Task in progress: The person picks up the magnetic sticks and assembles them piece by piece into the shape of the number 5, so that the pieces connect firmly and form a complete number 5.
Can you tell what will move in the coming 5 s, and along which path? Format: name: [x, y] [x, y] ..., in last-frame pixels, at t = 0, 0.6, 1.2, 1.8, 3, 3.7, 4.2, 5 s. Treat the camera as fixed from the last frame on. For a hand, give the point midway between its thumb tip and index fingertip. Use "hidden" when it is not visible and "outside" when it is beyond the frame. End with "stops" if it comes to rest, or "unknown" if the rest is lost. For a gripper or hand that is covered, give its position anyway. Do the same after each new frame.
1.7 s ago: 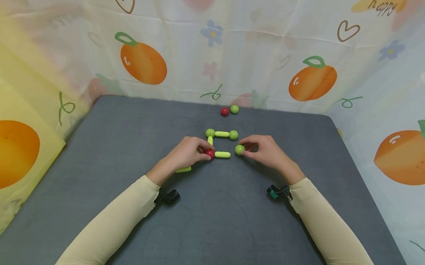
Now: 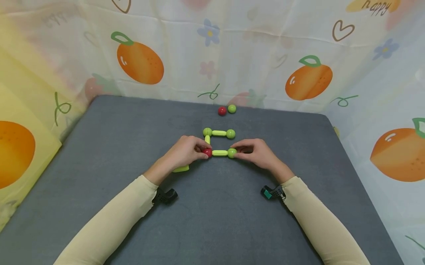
lime green magnetic stick: [181, 169] [181, 169] [181, 169] [186, 174] [201, 177] [231, 166] [232, 163] [233, 164]
left hand: [207, 153] [207, 153] [183, 163] [182, 178] [198, 179] [227, 167] stops

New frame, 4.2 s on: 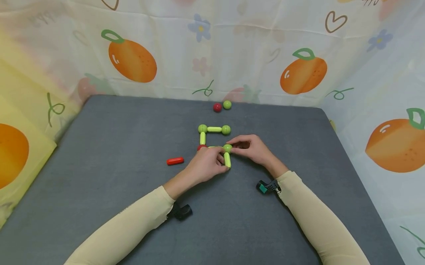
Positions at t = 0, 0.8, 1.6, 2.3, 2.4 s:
left hand: [223, 160] [224, 162] [207, 120] [212, 104] [213, 106]

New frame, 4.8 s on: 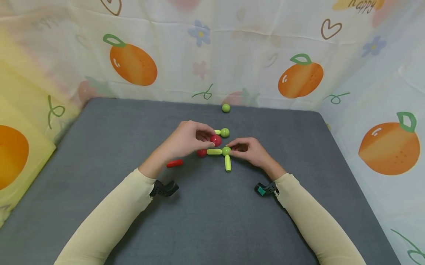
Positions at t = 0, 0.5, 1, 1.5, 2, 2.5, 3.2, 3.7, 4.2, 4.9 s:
red magnetic ball: [216, 140] [220, 161] [224, 172] [225, 177] stops
left hand: [212, 142] [216, 162] [220, 172] [221, 178] [223, 178] [225, 178] [220, 167] [202, 135] [190, 128] [173, 165]
right hand: [224, 150] [224, 151] [223, 152] [223, 151] [223, 151] [224, 151] [223, 151] [224, 151] [226, 146] [225, 174]

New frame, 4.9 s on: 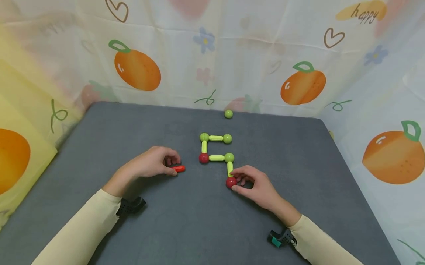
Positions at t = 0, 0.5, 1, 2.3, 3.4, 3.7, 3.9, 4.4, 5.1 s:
red magnetic stick: [177, 169] [183, 170] [205, 177] [218, 182] stops
green magnetic ball: [228, 114] [228, 114] [228, 114] [228, 114] [228, 114] [229, 114] [230, 115] [223, 121] [211, 137]
left hand: [175, 170] [179, 172] [201, 180] [214, 183] [223, 115] [224, 115] [226, 118] [222, 121] [208, 138]

